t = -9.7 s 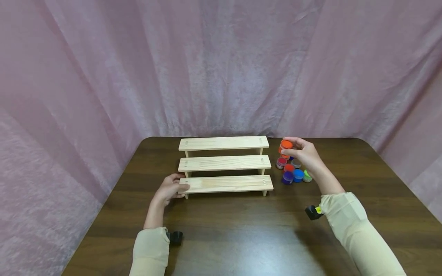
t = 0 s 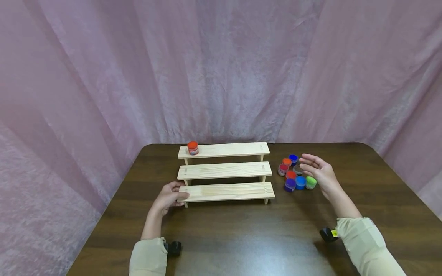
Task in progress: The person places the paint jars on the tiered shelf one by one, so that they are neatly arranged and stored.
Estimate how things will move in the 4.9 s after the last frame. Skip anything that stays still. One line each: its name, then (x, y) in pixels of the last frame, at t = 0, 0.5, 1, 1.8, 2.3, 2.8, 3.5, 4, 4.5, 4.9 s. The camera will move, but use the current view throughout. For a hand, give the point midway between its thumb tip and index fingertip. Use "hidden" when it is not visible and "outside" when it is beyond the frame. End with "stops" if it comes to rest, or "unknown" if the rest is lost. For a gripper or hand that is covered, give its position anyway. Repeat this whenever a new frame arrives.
right hand: (299, 160) (313, 163) (317, 168) (312, 175) (311, 178) (308, 177) (306, 178) (308, 178) (310, 176) (308, 171)

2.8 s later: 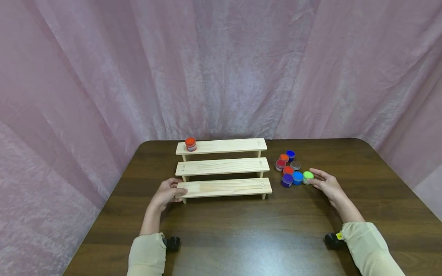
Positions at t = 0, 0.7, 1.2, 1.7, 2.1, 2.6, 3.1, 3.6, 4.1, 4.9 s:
green-lidded paint jar: (308, 178) (308, 178) (309, 178) (310, 177) (309, 171) (304, 163) (298, 158) (291, 153) (283, 149) (270, 142)
right hand: (305, 173) (303, 174) (305, 174) (307, 172) (305, 167) (302, 159) (295, 154) (289, 149) (282, 144) (270, 138)

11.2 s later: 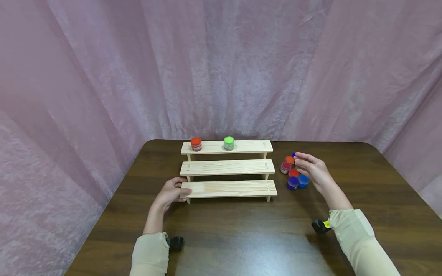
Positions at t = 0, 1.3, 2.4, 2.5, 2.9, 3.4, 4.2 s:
light blue paint jar: (303, 181) (303, 181) (303, 181) (303, 181) (304, 182) (307, 178) (308, 170)
right hand: (291, 156) (302, 169) (299, 177) (299, 177) (299, 177) (302, 173) (304, 165)

